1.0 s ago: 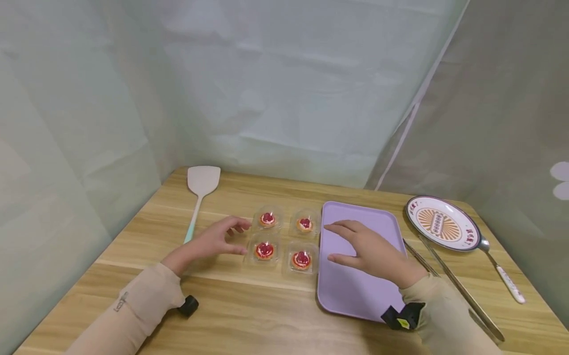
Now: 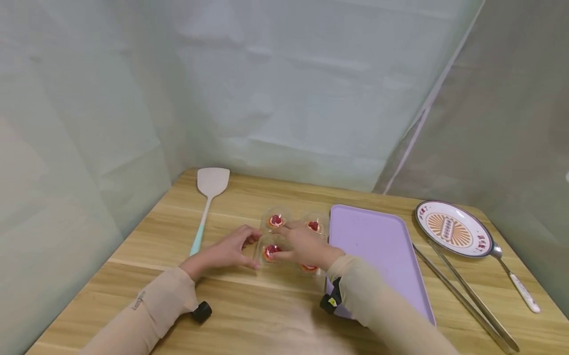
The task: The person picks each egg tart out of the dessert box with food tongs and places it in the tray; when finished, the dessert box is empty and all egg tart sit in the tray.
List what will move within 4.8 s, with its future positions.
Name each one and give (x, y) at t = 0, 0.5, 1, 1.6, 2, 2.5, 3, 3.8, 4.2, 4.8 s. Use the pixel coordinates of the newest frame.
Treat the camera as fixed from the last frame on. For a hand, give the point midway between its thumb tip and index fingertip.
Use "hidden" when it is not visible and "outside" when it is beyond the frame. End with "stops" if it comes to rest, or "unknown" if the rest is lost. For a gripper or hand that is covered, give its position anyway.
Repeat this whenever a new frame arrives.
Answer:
clear plastic dome lid: (271, 250) (272, 250) (273, 250) (275, 246) (281, 247) (283, 257) (279, 267) (265, 288) (262, 293) (261, 294)
left hand: (251, 253) (253, 255) (253, 254) (253, 252) (255, 249) (269, 254) (273, 268) (256, 287) (251, 291) (250, 294)
right hand: (259, 246) (255, 252) (254, 248) (260, 243) (269, 243) (278, 255) (282, 263) (268, 287) (263, 292) (262, 293)

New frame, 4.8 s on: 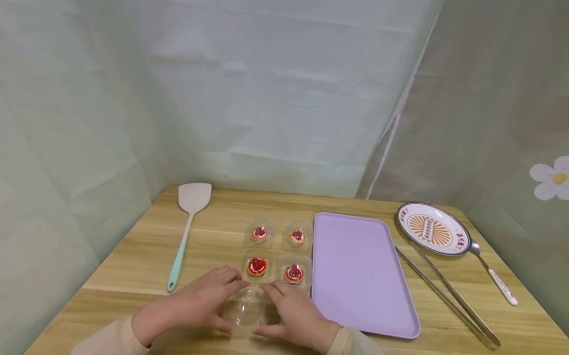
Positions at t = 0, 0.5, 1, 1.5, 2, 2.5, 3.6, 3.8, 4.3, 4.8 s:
left hand: (233, 310) (235, 308) (237, 294) (252, 275) (267, 268) stops
right hand: (247, 308) (248, 306) (260, 296) (278, 277) (281, 267) (280, 267) (278, 269) (278, 268) (278, 265) (285, 265)

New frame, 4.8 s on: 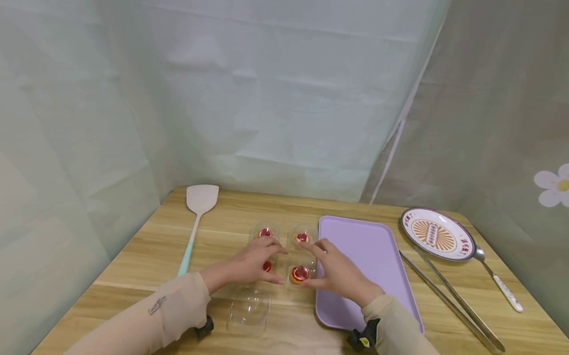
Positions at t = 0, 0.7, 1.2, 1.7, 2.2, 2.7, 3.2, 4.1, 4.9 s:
clear plastic dome lid: (302, 265) (302, 268) (302, 282) (301, 286) (299, 294) (300, 304) (298, 314) stops
left hand: (276, 269) (275, 268) (286, 289) (287, 292) (286, 296) (284, 307) (280, 314) (279, 314) (267, 269)
right hand: (290, 265) (302, 267) (303, 281) (302, 286) (299, 290) (297, 306) (293, 315) (292, 315) (294, 279)

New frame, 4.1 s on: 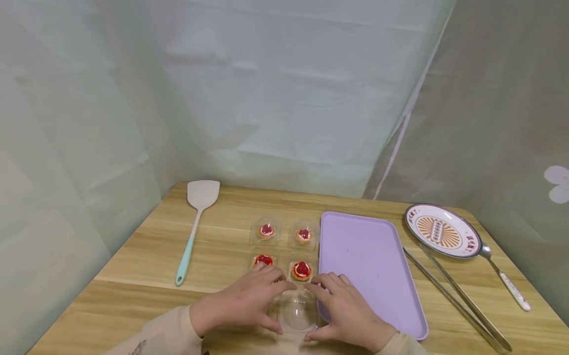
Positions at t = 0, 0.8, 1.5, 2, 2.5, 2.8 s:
left hand: (280, 312) (268, 266) (255, 225) (247, 219) (246, 226) (247, 229)
right hand: (293, 313) (295, 276) (283, 236) (272, 225) (262, 221) (257, 222)

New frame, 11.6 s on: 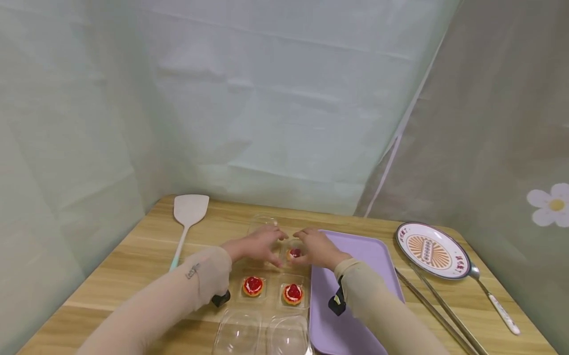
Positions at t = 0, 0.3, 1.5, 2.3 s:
clear plastic dome lid: (295, 252) (295, 252) (301, 239) (313, 217)
right hand: (282, 250) (282, 250) (289, 240) (296, 217)

